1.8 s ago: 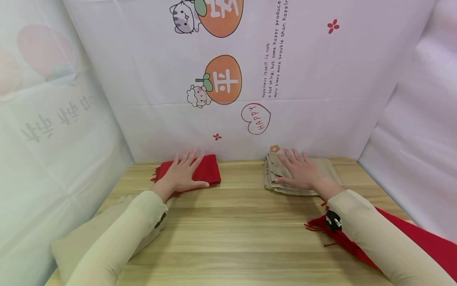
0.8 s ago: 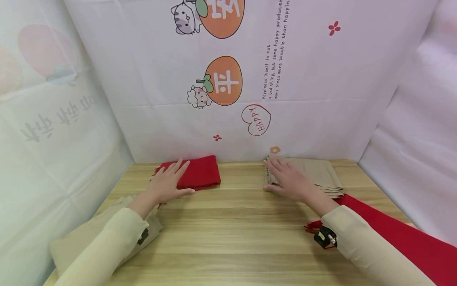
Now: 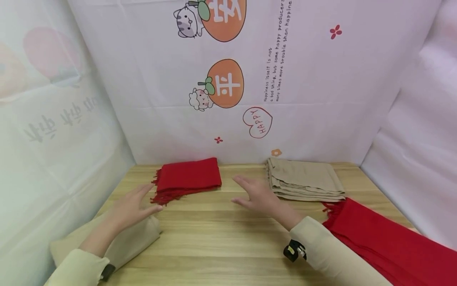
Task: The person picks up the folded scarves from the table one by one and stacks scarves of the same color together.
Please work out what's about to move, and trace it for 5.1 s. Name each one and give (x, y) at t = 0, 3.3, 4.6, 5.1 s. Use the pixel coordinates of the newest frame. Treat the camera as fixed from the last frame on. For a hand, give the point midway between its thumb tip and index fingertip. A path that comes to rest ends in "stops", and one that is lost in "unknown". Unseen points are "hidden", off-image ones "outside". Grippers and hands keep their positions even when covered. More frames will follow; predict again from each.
folded beige scarf with smooth edges: (120, 245) (109, 239) stops
right hand: (237, 189) (152, 233) (147, 229) (148, 223)

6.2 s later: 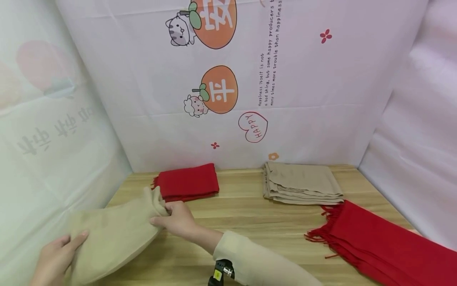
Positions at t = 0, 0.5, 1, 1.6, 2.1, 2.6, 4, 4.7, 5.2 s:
folded beige scarf with smooth edges: (117, 236) (133, 228) (154, 219) (173, 213) (180, 215) (184, 223) (190, 227) (191, 230) (191, 231)
left hand: (88, 231) (108, 220) (126, 212) (150, 210) (159, 211) (164, 216) (168, 222) (167, 225) (167, 226)
right hand: (157, 220) (173, 216) (188, 213) (206, 215) (213, 222) (216, 229) (224, 245) (227, 250) (227, 252)

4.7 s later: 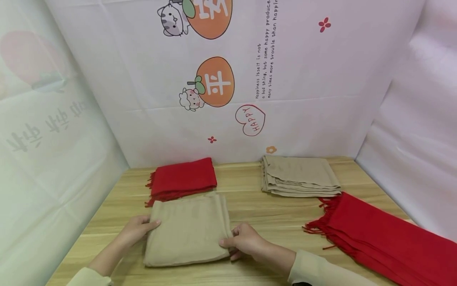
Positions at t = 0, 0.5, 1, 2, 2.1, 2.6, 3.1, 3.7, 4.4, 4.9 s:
left hand: (165, 221) (165, 222) (163, 222) (157, 207) (158, 205) (170, 192) (200, 184) (246, 176) (267, 175) (272, 176)
right hand: (225, 245) (225, 246) (226, 246) (237, 235) (238, 232) (257, 207) (279, 192) (313, 171) (334, 164) (344, 170)

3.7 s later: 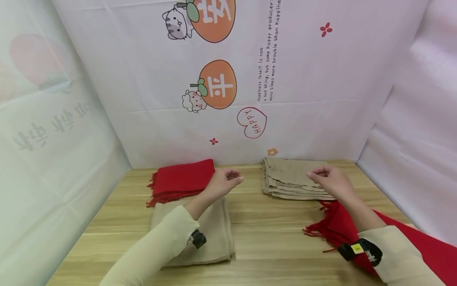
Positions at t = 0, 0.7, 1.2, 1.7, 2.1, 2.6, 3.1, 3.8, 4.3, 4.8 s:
left hand: (247, 177) (268, 177) (273, 178) (271, 177) (273, 176) (275, 176) (273, 173) (272, 175) (271, 178) (271, 181)
right hand: (313, 173) (335, 167) (344, 173) (338, 180) (338, 180) (333, 178) stops

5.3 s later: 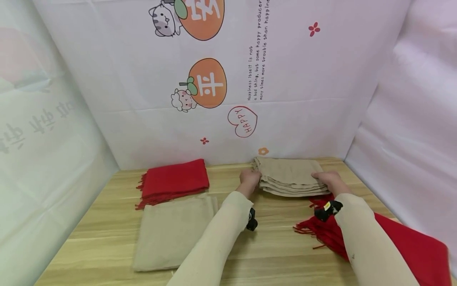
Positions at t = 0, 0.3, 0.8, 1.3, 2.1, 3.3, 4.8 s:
folded beige scarf with layered edges: (290, 176) (290, 176) (291, 175) (292, 174) (285, 171) (260, 176) (216, 190)
left hand: (262, 176) (262, 174) (263, 172) (262, 170) (259, 163) (233, 167) (188, 182)
right hand: (324, 176) (325, 173) (318, 173) (318, 169) (313, 162) (288, 166) (247, 179)

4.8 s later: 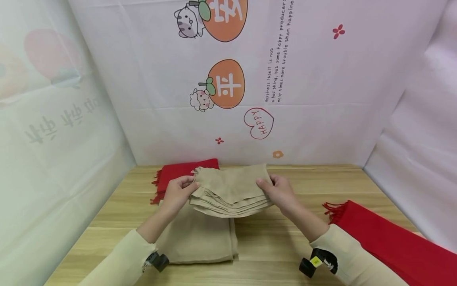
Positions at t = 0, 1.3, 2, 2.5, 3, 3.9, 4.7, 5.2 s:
folded beige scarf with layered edges: (231, 190) (193, 207) (189, 218) (190, 221) (190, 224) stops
left hand: (203, 181) (164, 198) (157, 210) (155, 219) (155, 227) (157, 231) (154, 225) (151, 212)
right hand: (263, 181) (227, 200) (222, 212) (225, 218) (227, 222) (229, 226) (230, 227) (240, 224)

